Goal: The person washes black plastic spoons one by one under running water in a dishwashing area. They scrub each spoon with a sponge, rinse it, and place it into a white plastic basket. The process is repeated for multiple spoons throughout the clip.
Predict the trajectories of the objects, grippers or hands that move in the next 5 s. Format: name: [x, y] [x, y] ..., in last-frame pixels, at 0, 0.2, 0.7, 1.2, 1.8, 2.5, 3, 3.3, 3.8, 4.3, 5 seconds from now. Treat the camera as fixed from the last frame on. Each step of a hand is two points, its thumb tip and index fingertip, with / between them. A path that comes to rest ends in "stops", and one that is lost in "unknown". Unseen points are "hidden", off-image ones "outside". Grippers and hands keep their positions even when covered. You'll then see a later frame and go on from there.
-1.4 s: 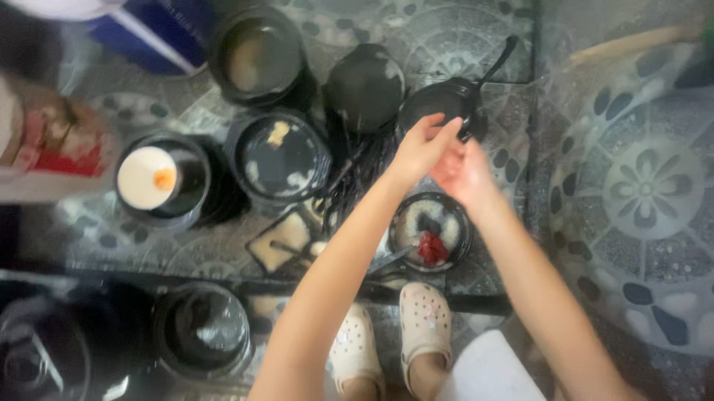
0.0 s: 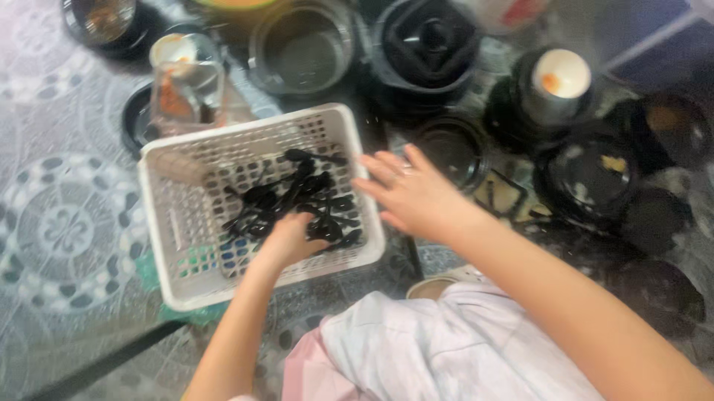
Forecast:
black plastic spoon: hidden hidden hidden hidden hidden hidden [608, 283] [675, 330] [700, 376] outside [713, 362]
left hand: [325, 244]/[311, 214] [335, 245]/[321, 216] [465, 261]/[500, 220] [572, 265]/[613, 252] [472, 280]/[489, 254] [486, 268]/[497, 241] [554, 278]/[560, 256] [633, 287]/[628, 259] [688, 338]/[677, 324] [688, 353]/[676, 343] outside
right hand: [383, 217]/[357, 180] [399, 209]/[377, 177] [542, 238]/[538, 212] [613, 315]/[627, 297] [526, 278]/[531, 266] [531, 260]/[532, 252] [618, 309]/[624, 298] [683, 367]/[693, 358] outside outside outside

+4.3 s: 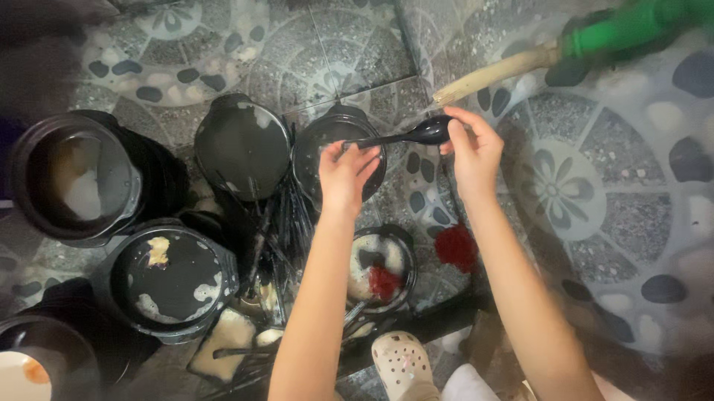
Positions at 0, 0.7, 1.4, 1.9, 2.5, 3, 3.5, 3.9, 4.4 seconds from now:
black plastic spoon: [402, 137] [356, 138] [374, 138] [389, 138] [389, 144] [390, 152] [398, 158] [383, 155] [354, 180]
left hand: [353, 147]/[346, 143] [298, 143]/[301, 130] [326, 151]/[330, 161] [358, 173]/[364, 177] [361, 178]/[367, 176] [362, 180]/[365, 175] [372, 184]/[372, 175] [362, 182]/[362, 168] [334, 217]/[344, 198]
right hand: [451, 124]/[448, 111] [406, 140]/[400, 115] [414, 107]/[410, 102] [390, 119]/[406, 96] [386, 124]/[403, 98] [432, 107]/[408, 114] [460, 97]/[408, 94] [434, 81]/[399, 100] [362, 117]/[342, 143]

